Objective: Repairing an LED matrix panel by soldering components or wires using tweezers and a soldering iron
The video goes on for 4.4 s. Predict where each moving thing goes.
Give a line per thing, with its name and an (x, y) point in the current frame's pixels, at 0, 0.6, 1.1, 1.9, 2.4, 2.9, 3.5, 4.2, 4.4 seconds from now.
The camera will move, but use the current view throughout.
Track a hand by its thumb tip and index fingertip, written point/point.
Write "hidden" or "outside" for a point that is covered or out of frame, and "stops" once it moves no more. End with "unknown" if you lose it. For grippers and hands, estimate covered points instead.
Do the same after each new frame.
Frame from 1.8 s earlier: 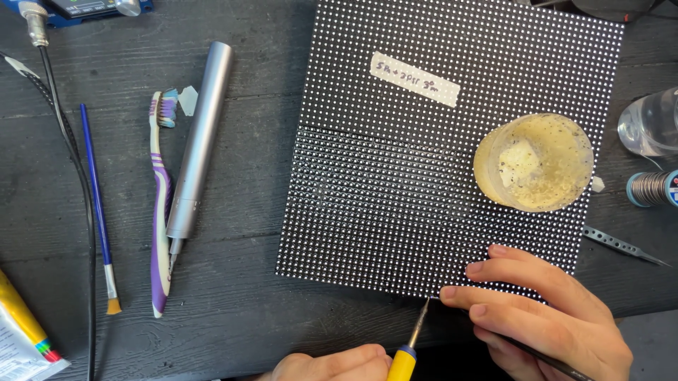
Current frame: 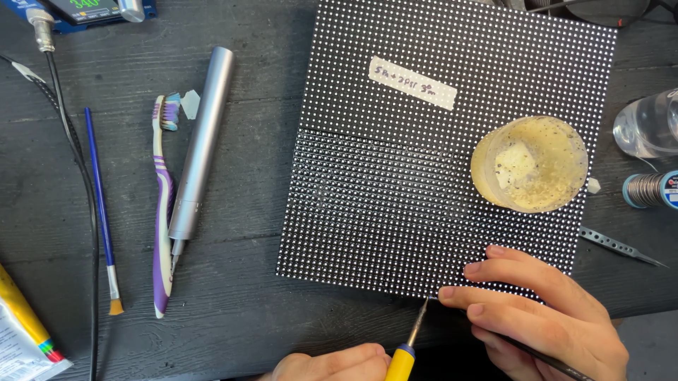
left hand: (366, 370)/outside (366, 365)/outside (366, 365)/(379, 380) (367, 371)/outside (365, 367)/outside (366, 367)/(378, 379) (366, 366)/outside (366, 364)/(381, 375) (363, 363)/outside

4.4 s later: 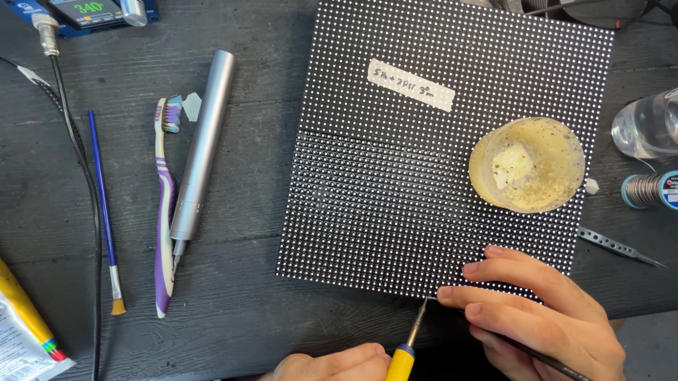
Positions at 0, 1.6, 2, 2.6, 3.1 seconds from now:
yellow and blue soldering iron: (402, 362) (395, 363) (389, 367) outside outside
black tweezers: (532, 351) (534, 346) (555, 341) outside outside
left hand: (363, 363)/outside (361, 359)/(382, 358) outside outside outside
right hand: (481, 325)/(467, 307) (492, 326)/(475, 306) (512, 334)/(504, 312) outside outside

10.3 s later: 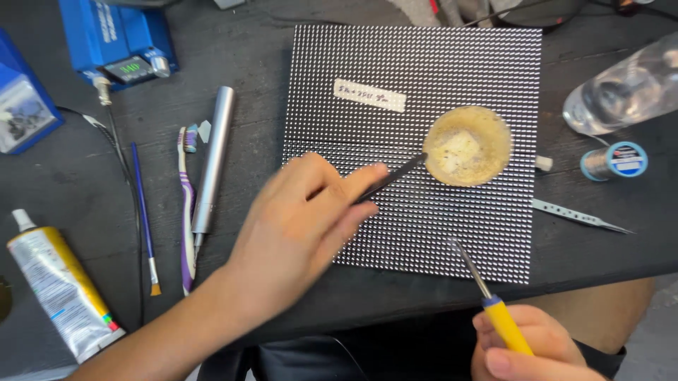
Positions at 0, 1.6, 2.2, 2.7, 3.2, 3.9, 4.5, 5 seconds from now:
yellow and blue soldering iron: (506, 326) (533, 349) (486, 299) (497, 299) outside outside outside outside
black tweezers: (383, 182) hidden (363, 178) stops
blue spool of solder wire: (613, 162) (393, 216) (315, 242) (316, 246) (250, 279) outside outside (272, 353)
left hand: (369, 210)/(379, 167) (416, 253)/(436, 203) (355, 244)/(333, 235) (354, 241)/(330, 239) (279, 294)/(244, 301) outside outside (312, 366)/outside
right hand: (500, 370)/(497, 349) outside (504, 332)/(467, 320) (481, 336)/(492, 311) unknown

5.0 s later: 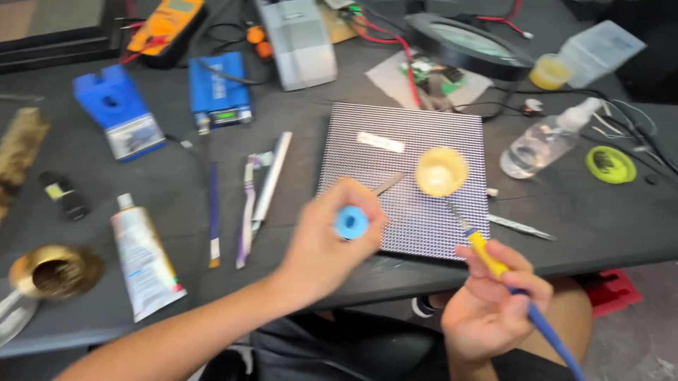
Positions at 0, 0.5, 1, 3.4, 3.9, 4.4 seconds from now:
yellow and blue soldering iron: (494, 265) (483, 266) (498, 311) (480, 273) (467, 279) (458, 317)
blue spool of solder wire: (351, 223) (378, 233) (385, 235) (383, 232) (323, 155) (222, 161)
left hand: (376, 218)/(367, 216) (415, 199)/(402, 197) (407, 194)/(396, 191) (399, 192)/(387, 190) (333, 157)/(328, 136) (242, 160)/(227, 143)
right hand: (523, 297)/(509, 276) (523, 297)/(505, 277) (506, 313)/(496, 300) (455, 260)/(447, 272) (478, 285)/(482, 281) (470, 345)/(456, 324)

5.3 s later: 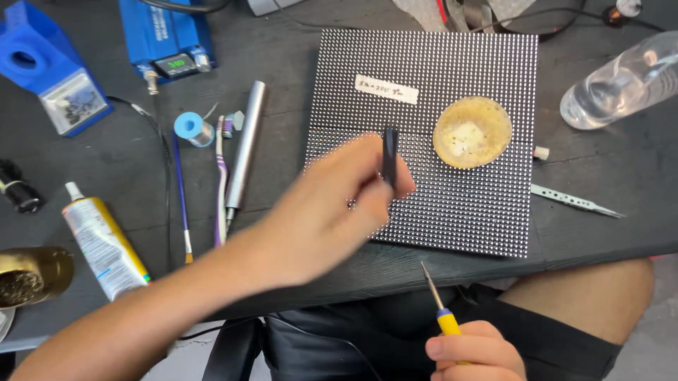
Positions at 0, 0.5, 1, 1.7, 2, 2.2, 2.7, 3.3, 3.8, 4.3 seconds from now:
black tweezers: (389, 161) (389, 221) (402, 231) (408, 237) (411, 238) stops
left hand: (382, 186)/(406, 193) (390, 209)/(404, 203) (405, 206)/(412, 201) (405, 207)/(415, 202) (408, 209)/(416, 205) stops
right hand: (437, 370)/(441, 374) (436, 346)/(435, 331) (435, 352)/(438, 359) (431, 351)/(436, 356) (435, 348)/(430, 350) (435, 344)/(430, 349) (435, 347)/(431, 351) (435, 345)/(432, 350) (436, 349)/(431, 352) (436, 354)/(433, 354)

